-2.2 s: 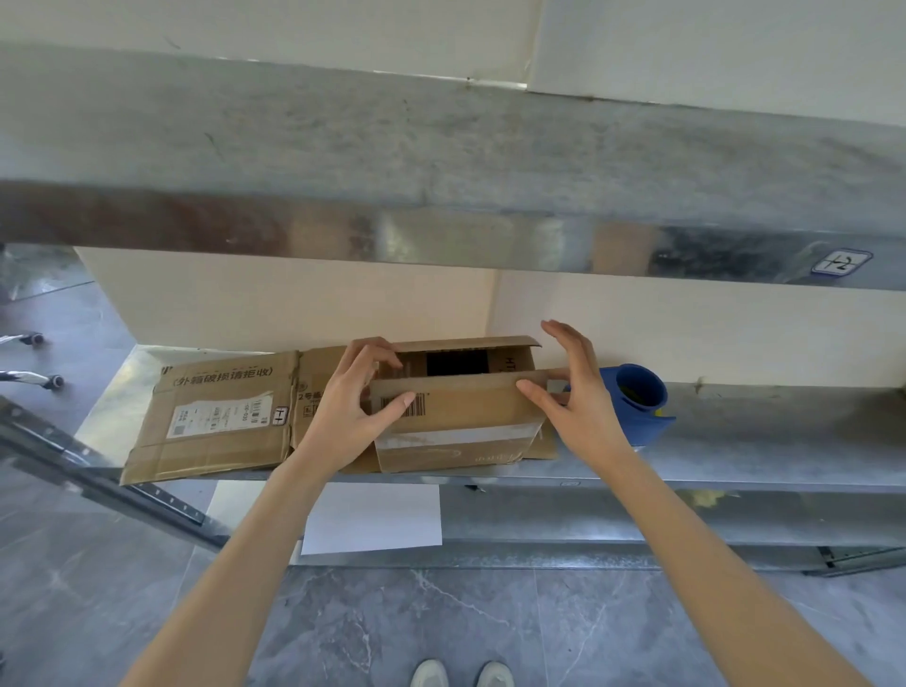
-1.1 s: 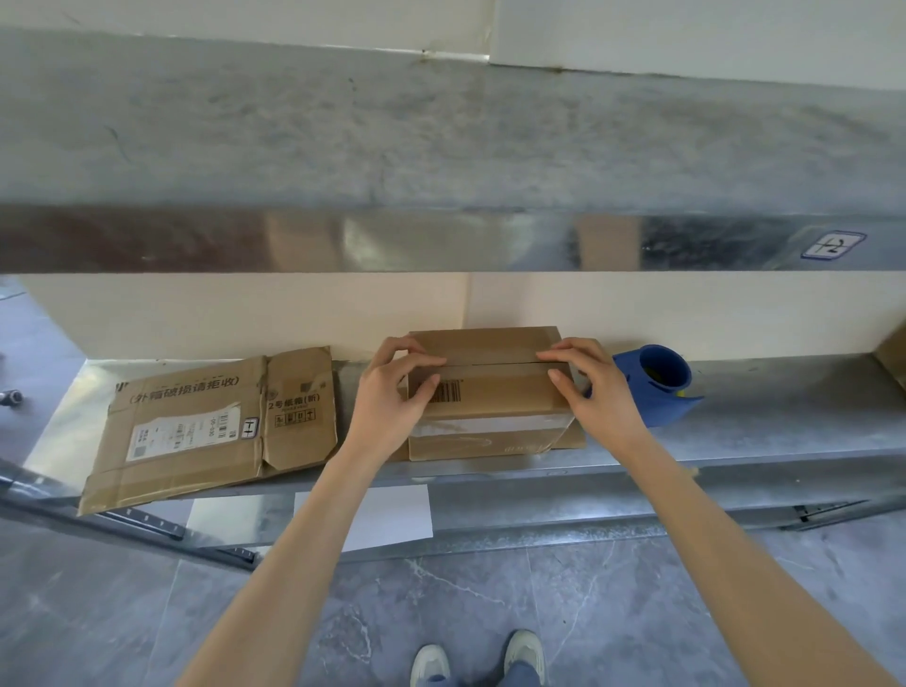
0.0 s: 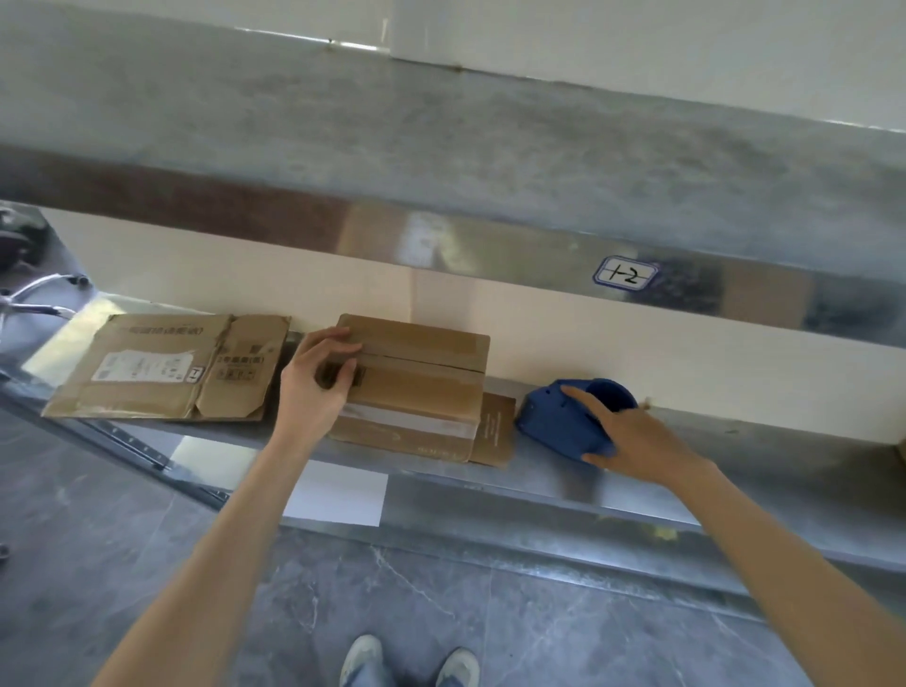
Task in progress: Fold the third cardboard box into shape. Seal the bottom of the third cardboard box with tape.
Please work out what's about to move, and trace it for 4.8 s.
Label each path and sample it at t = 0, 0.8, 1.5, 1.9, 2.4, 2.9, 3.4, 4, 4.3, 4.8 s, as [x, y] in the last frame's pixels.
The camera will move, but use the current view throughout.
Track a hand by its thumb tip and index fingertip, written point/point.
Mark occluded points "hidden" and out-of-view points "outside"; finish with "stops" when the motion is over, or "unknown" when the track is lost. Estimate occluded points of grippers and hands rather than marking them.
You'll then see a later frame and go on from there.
small brown cardboard box: [412, 387] [408, 387] [391, 388] [380, 405] stops
blue tape dispenser: [573, 418] [572, 413] [352, 329] [186, 301] [212, 302] [189, 292] [169, 306] [209, 333] [222, 332] [240, 325]
left hand: [347, 363]/[356, 351] [351, 364]/[356, 347] [353, 366]/[362, 335] [352, 367]/[353, 333] [341, 306]/[361, 292] [347, 323]/[372, 304] [339, 323]/[342, 287] [335, 358]/[342, 314] [341, 358]/[345, 318] [333, 334]/[326, 310]
right hand: [581, 448]/[569, 381] [572, 442]/[561, 364] [467, 357]/[483, 294] [381, 355]/[367, 296] [388, 352]/[369, 301] [386, 355]/[365, 303] [390, 362]/[359, 309] [416, 370]/[385, 321] [406, 364]/[384, 323] [391, 350]/[371, 316]

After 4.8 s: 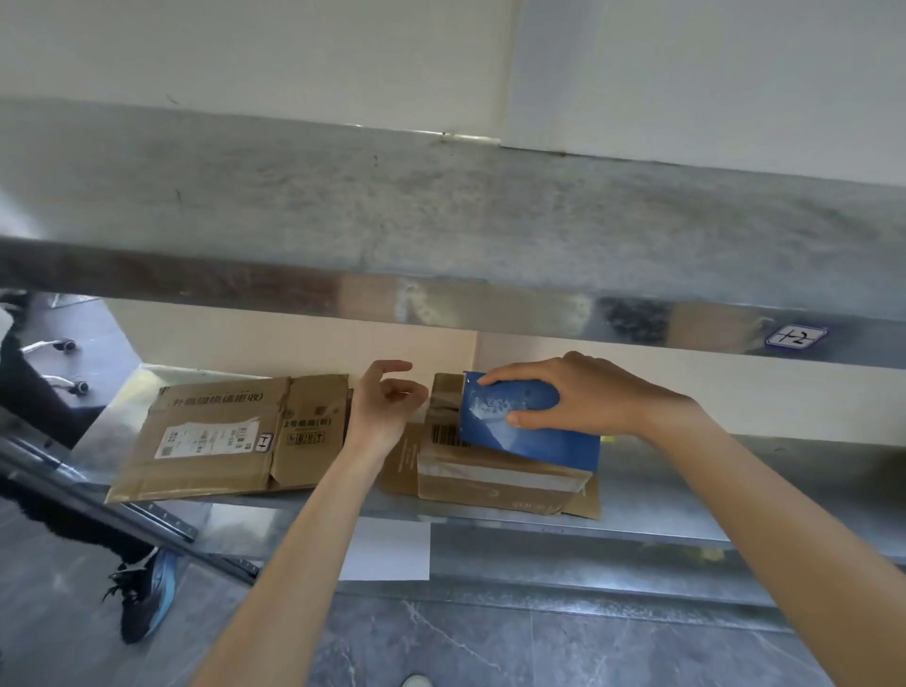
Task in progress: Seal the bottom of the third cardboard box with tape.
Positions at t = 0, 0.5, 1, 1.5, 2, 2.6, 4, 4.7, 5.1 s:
small brown cardboard box: [495, 462] [495, 462] [495, 462] [489, 461] [493, 464] [508, 464] [540, 437] stops
blue tape dispenser: [527, 421] [524, 423] [522, 427] [522, 426] [523, 425] [530, 424] [705, 432] [687, 444] [668, 447]
left hand: [416, 392]/[408, 369] [423, 397]/[410, 383] [422, 409]/[416, 396] [415, 465]/[428, 397] [474, 468]/[444, 369] [490, 476]/[462, 379] [485, 475]/[476, 384] stops
right hand: [505, 407]/[478, 376] [506, 415]/[478, 379] [506, 420]/[478, 382] [506, 419]/[478, 381] [503, 423]/[480, 381] [514, 430]/[484, 375] [699, 439]/[662, 390] [669, 446]/[641, 396] [644, 452]/[620, 402]

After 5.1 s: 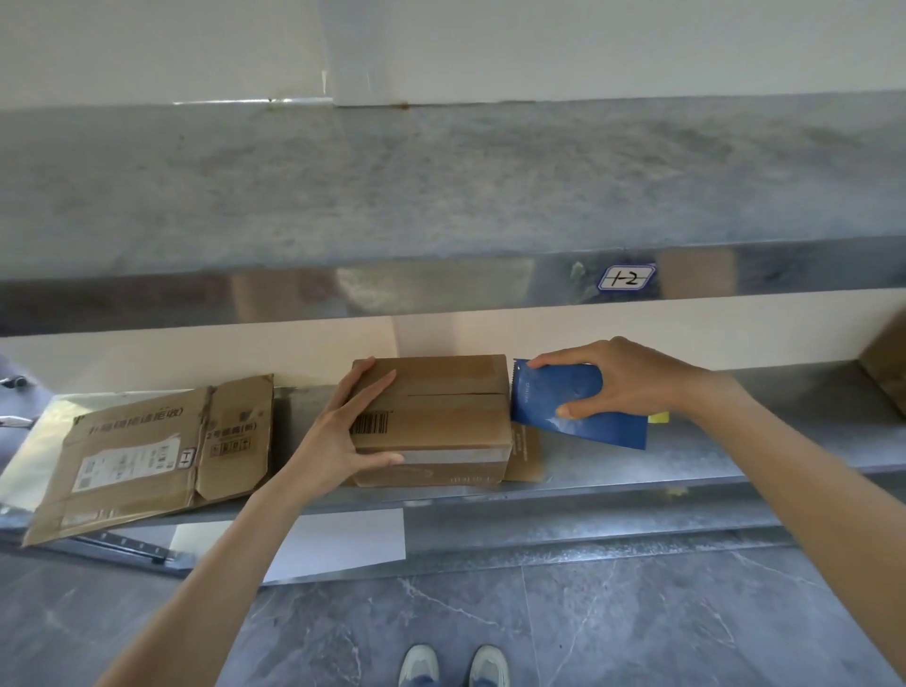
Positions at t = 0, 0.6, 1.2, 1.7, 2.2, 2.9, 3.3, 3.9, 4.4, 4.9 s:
small brown cardboard box: [435, 418] [436, 418] [435, 416] [435, 416] [416, 418] [406, 421] [407, 418] [401, 419] stops
blue tape dispenser: [579, 402] [573, 404] [585, 408] [582, 407] [597, 409] stops
left hand: [404, 459]/[393, 372] [405, 461]/[395, 372] [406, 460]/[394, 372] [405, 460]/[393, 372] [387, 461]/[372, 371] [381, 462]/[363, 379] [386, 463]/[359, 375] [389, 464]/[344, 366] [389, 401]/[373, 349] [399, 412]/[390, 354]
right hand: [554, 412]/[527, 364] [555, 418]/[547, 353] [571, 422]/[582, 365] [578, 418]/[592, 368] [522, 377]/[527, 348] [493, 382]/[490, 361] [490, 379]/[487, 362] [442, 386]/[482, 344] [403, 384]/[421, 334] [399, 387]/[418, 349]

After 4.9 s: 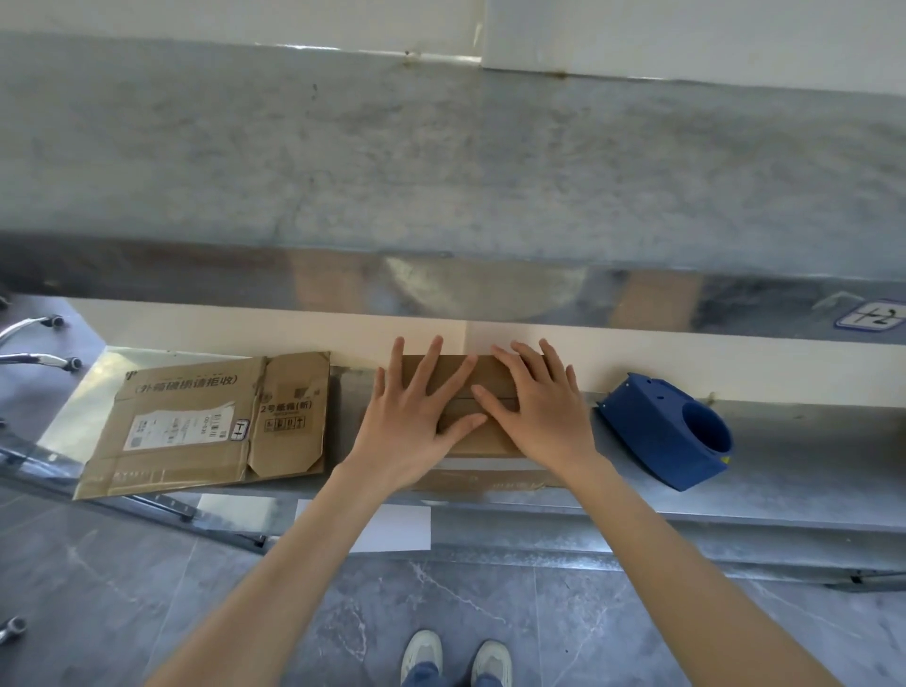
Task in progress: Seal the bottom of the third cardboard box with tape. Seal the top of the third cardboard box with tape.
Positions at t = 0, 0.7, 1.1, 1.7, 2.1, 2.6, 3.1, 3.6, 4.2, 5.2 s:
small brown cardboard box: [474, 416] [475, 421] [478, 420] [464, 423] [462, 422] [462, 431] [466, 430] [476, 423] [513, 423] [524, 424]
left hand: [480, 414]/[469, 349] [475, 401]/[435, 335] [470, 400]/[407, 338] [477, 412]/[467, 349] [479, 419]/[471, 349] [478, 425]/[482, 360] [461, 405]/[400, 353] [461, 388]/[420, 342] [528, 423]/[469, 404] [543, 444]/[483, 407]
right hand: [477, 386]/[494, 346] [496, 378]/[512, 341] [508, 376]/[521, 341] [479, 391]/[477, 345] [481, 393]/[482, 343] [486, 383]/[495, 338] [495, 386]/[512, 352] [525, 392]/[516, 371] [588, 394]/[572, 348] [661, 450]/[646, 376]

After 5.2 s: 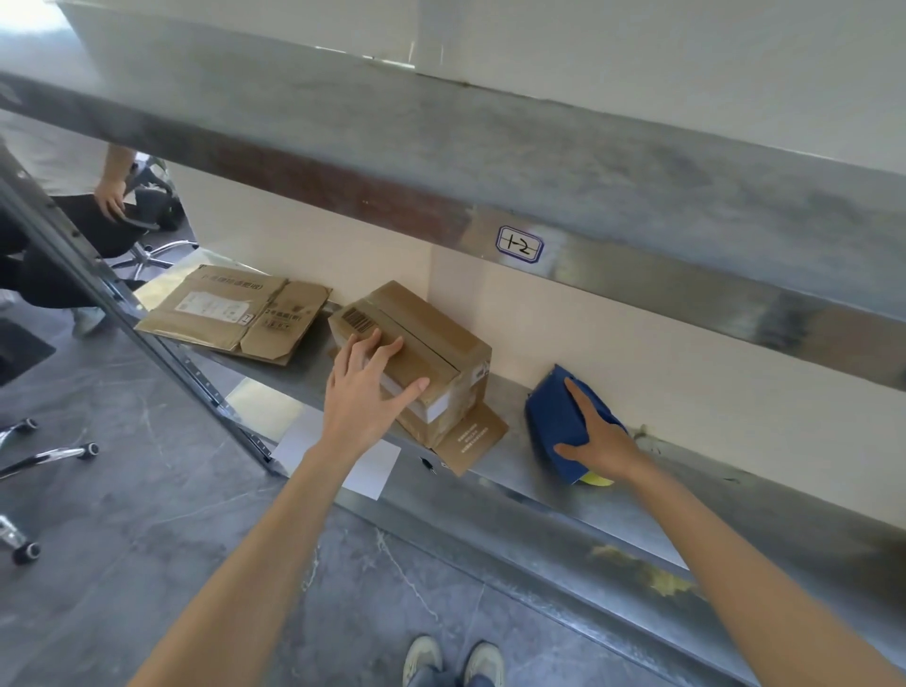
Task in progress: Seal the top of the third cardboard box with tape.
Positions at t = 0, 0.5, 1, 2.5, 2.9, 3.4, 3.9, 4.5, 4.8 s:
blue tape dispenser: [572, 425] [567, 419] [550, 401] [509, 421] [560, 404] [568, 402] [568, 405] [559, 397] [558, 395]
left hand: [424, 377]/[399, 341] [421, 373]/[400, 337] [456, 359]/[469, 333] [418, 389]/[430, 360] [371, 398]/[382, 373] [406, 401]/[409, 373] [412, 400]/[415, 373] [421, 408]/[410, 383] [417, 390]/[410, 377]
right hand: [557, 445]/[568, 378] [554, 416]/[570, 371] [549, 431]/[535, 359] [517, 437]/[476, 405] [564, 417]/[522, 391] [563, 414]/[522, 382] [561, 418]/[521, 389] [556, 404]/[517, 373] [555, 404]/[519, 371]

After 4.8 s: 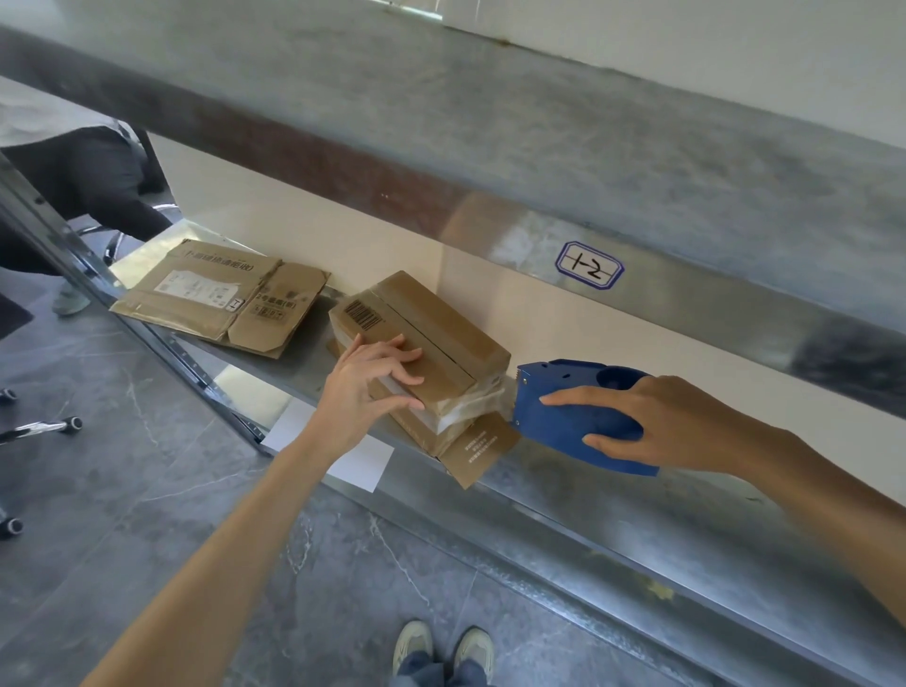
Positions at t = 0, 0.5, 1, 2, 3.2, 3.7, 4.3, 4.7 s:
small brown cardboard box: [422, 356] [415, 354] [413, 354] [399, 369] [379, 376] stops
blue tape dispenser: [586, 415] [581, 414] [586, 416] [561, 425] [575, 398] [569, 393] [514, 392] [508, 391]
left hand: [428, 401]/[420, 385] [439, 420]/[420, 376] [423, 408]/[424, 363] [427, 431]/[421, 390] [387, 440]/[384, 394] stops
right hand: [585, 427]/[548, 391] [581, 427]/[542, 389] [587, 430]/[542, 393] [553, 458]/[514, 408] [574, 413]/[530, 382] [566, 407]/[524, 377] [496, 400]/[465, 361] [487, 401]/[457, 365]

